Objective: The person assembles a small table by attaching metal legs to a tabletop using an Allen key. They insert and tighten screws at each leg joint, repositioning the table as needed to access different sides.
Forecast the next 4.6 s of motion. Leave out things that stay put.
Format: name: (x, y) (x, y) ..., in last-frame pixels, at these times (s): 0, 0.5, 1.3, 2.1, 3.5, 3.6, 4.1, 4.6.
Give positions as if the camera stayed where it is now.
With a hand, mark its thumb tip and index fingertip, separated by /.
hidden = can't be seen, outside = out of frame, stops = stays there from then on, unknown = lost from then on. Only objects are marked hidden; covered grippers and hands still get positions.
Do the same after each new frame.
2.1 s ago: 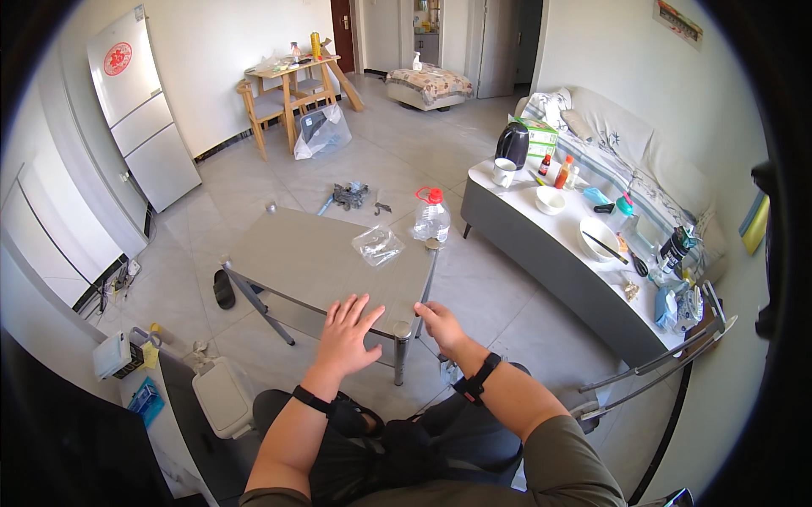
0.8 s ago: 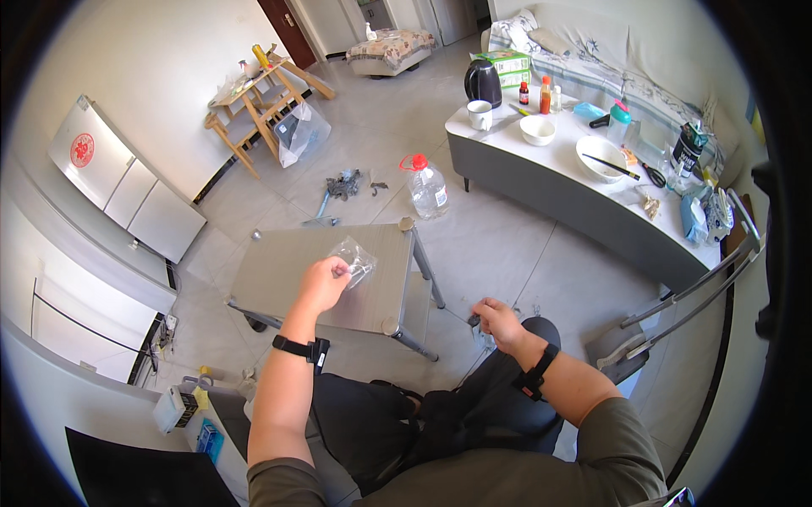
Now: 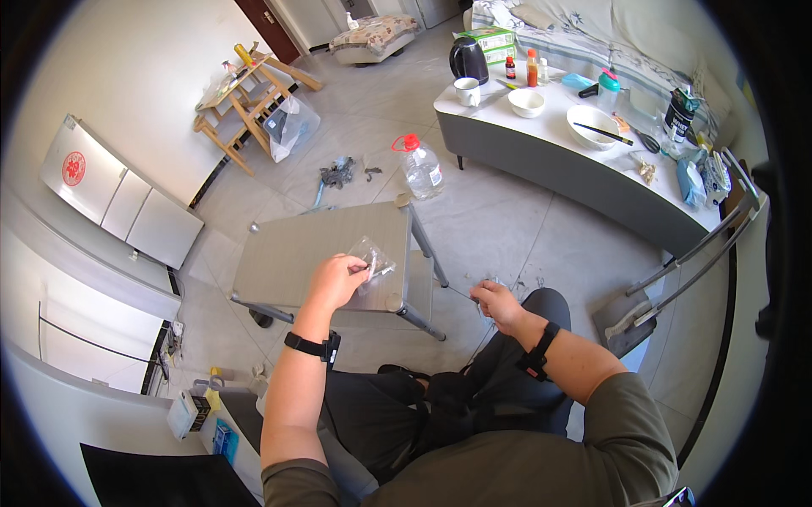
small grey table with metal legs: (324, 257) (324, 257) (324, 257) (324, 257) (324, 257) (324, 257) (321, 270) (308, 268)
clear plastic hardware bag: (372, 264) (376, 262) (373, 262) (381, 267) (372, 176) stops
silver screw: hidden hidden (338, 244) hidden (334, 251) (315, 261) (256, 316) (212, 296)
left hand: (367, 274)/(363, 267) (373, 270)/(372, 257) (343, 247)/(340, 247) (374, 275)/(371, 269) (332, 261)/(330, 262) (315, 270)/(315, 270) (258, 322)/(259, 317) (215, 299)/(220, 297)
right hand: (472, 291)/(472, 297) (473, 293)/(474, 299) (477, 293)/(476, 300) (427, 295)/(430, 282) (398, 266)/(405, 260) (404, 278)/(412, 268) (406, 320)/(423, 303) (418, 314)/(424, 303)

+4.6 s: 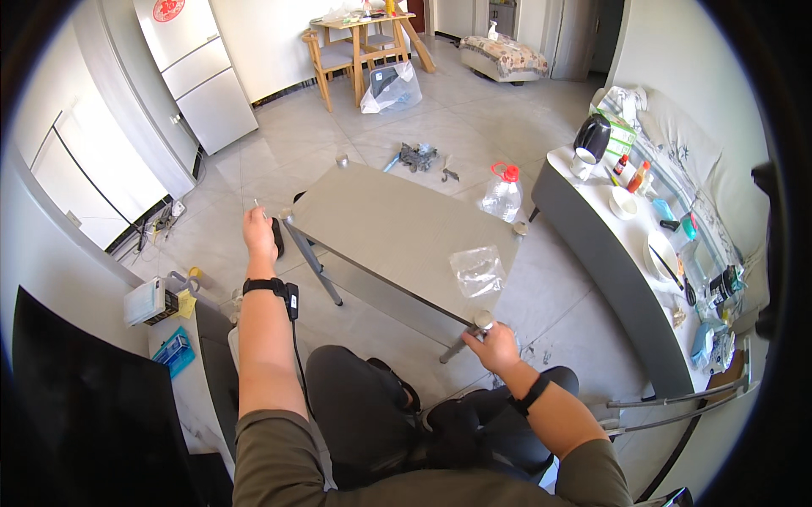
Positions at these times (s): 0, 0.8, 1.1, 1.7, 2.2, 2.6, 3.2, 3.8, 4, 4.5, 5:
small grey table with metal legs: (400, 238) (415, 222) (425, 233) (441, 256) (434, 255) (440, 252) (396, 245) stops
silver screw: (256, 203) (293, 268) (310, 294) (365, 337) (291, 262) (330, 253) (308, 301) (288, 307) (278, 317) (408, 301) (398, 303)
left hand: (259, 208)/(263, 208) (282, 245)/(286, 246) (308, 297)/(315, 303) (364, 341)/(369, 343) (294, 269)/(298, 269) (326, 258)/(329, 263) (307, 305)/(310, 312) (287, 311)/(293, 314) (285, 324)/(291, 326) (403, 307)/(397, 305) (383, 297)/(380, 294)
right hand: (467, 337)/(476, 329) (514, 262)/(532, 260) (525, 234)/(536, 229) (480, 274)/(485, 281) (470, 281)/(471, 294) (474, 281)/(480, 294) (446, 247)/(443, 264) (469, 285)/(465, 290) (484, 309)/(476, 314) (474, 333)/(470, 335) (467, 329)/(465, 330)

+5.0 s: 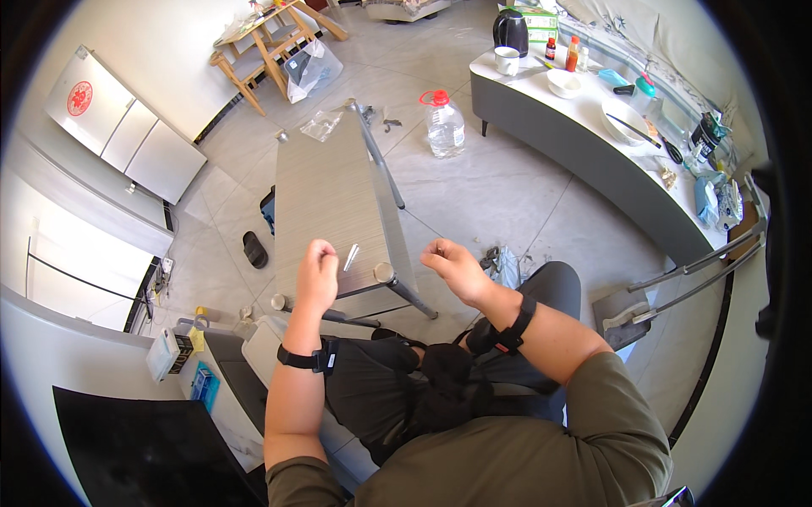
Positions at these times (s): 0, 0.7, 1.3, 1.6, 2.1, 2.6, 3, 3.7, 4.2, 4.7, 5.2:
Allen key: (436, 246) (430, 255) (424, 264) (452, 323) (447, 324) (459, 313) (471, 302) (468, 303) (451, 326) (452, 325) (450, 334)
silver screw: (350, 256) (347, 254) (397, 269) (425, 331) (423, 330) (451, 309) (464, 298) (461, 299) (443, 321) (434, 333) (434, 342)
silver screw: (354, 257) (344, 261) hidden hidden hidden (267, 344) hidden hidden hidden hidden hidden
left hand: (334, 256)/(331, 254) (341, 257)/(336, 253) (348, 289)/(354, 295) (403, 322)/(416, 317) (407, 324)/(416, 322) (274, 375)/(256, 331) (377, 458)/(356, 403) (364, 431)/(357, 408) (435, 339)/(418, 323) (432, 339)/(428, 331) (432, 346)/(428, 336)
right hand: (422, 256)/(423, 258) (358, 250)/(352, 247) (411, 271)/(413, 271) (436, 332)/(437, 330) (436, 330)/(435, 327) (463, 314)/(460, 313) (473, 304)/(470, 301) (470, 305)/(468, 302) (454, 323)/(451, 321) (440, 334)/(440, 335) (439, 348)/(429, 344)

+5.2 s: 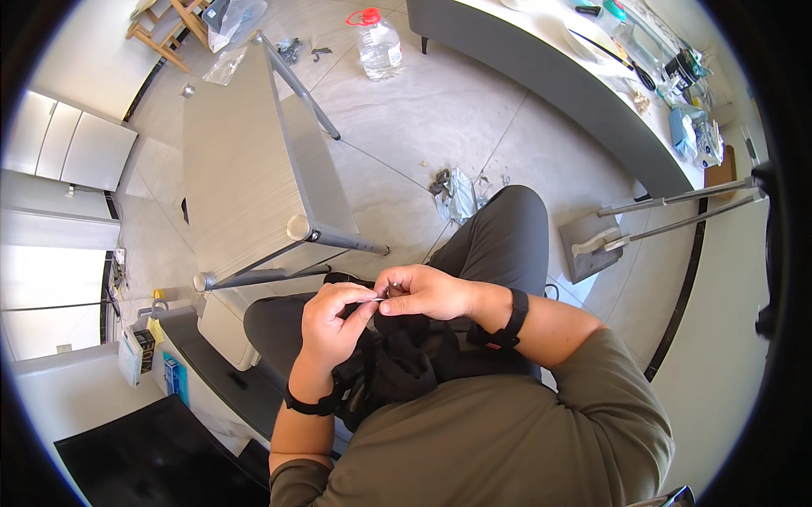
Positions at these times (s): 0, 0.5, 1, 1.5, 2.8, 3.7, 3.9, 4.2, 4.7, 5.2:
small grey table with metal legs: (241, 165) (241, 165) (241, 165) (241, 165) (265, 172) (278, 171) stops
Allen key: (395, 289) (387, 282) (393, 281) (402, 261) (393, 253) hidden hidden hidden hidden hidden
silver screw: (378, 299) (370, 286) (378, 285) (386, 262) (385, 250) hidden hidden hidden hidden hidden
left hand: (375, 305)/(369, 295) (362, 289)/(356, 282) (372, 288)/(368, 280) (336, 262)/(339, 268) (353, 243)/(356, 245) (355, 242)/(362, 243) (358, 243)/(365, 245) (360, 245)/(365, 247) (358, 244)/(360, 246) (348, 243)/(355, 236)
right hand: (383, 309)/(373, 301) (386, 294)/(386, 284) (387, 284)/(386, 293) (402, 263)/(403, 270) (393, 253)/(397, 260) (386, 248)/(391, 254) (387, 246)/(392, 253) (388, 245)/(392, 250) (384, 246)/(390, 247) (396, 251)/(393, 247)

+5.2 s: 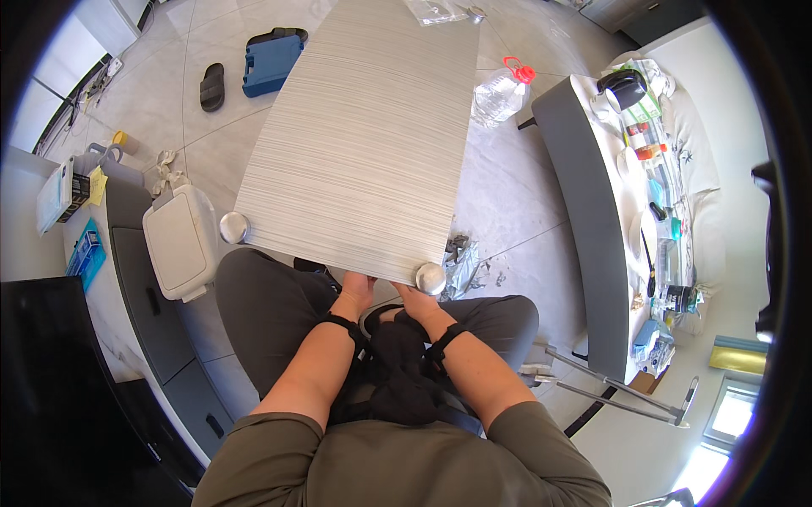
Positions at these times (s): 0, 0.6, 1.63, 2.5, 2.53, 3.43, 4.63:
small grey table with metal legs: (368, 146) (363, 146) (349, 134) (335, 138) (338, 139) (356, 145) (355, 147)
left hand: (363, 249)/(371, 245) (363, 251)/(368, 246) (358, 257)/(367, 253) (361, 268)/(366, 265) (361, 269)/(366, 265) (356, 255)/(364, 250) (358, 255)/(367, 251)
right hand: (398, 285)/(396, 278) (399, 285)/(397, 278) (383, 280)/(377, 278) (384, 281)/(381, 278) (386, 282)/(383, 279) (395, 283)/(393, 280) (398, 286)/(395, 278)

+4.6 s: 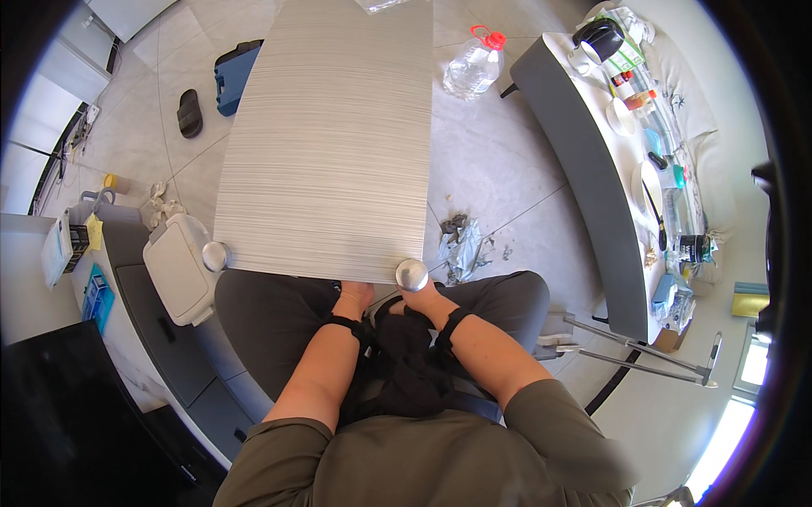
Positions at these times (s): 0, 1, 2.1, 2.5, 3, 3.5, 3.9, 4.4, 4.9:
small grey table with metal legs: (332, 146) (337, 136) (334, 126) (334, 119) (335, 108) (335, 103) (334, 103) (313, 124) (299, 112)
Allen key: hidden hidden (395, 260) (394, 261) (397, 256) (396, 255) (395, 256) (385, 267) (375, 264)
left hand: (355, 252)/(364, 247) (362, 246)/(365, 239) (371, 247)/(371, 247) (376, 247)/(372, 245) (390, 257)/(385, 243) (387, 252)/(382, 239) (384, 246)/(378, 238) (365, 252)/(361, 246) (360, 251)/(363, 250)
right hand: (397, 277)/(394, 269) (394, 271)/(389, 259) (395, 261)/(394, 268) (396, 261)/(393, 271) (398, 256)/(393, 264) (400, 253)/(396, 264) (398, 254)/(394, 265) (387, 265)/(383, 274) (377, 265)/(373, 268)

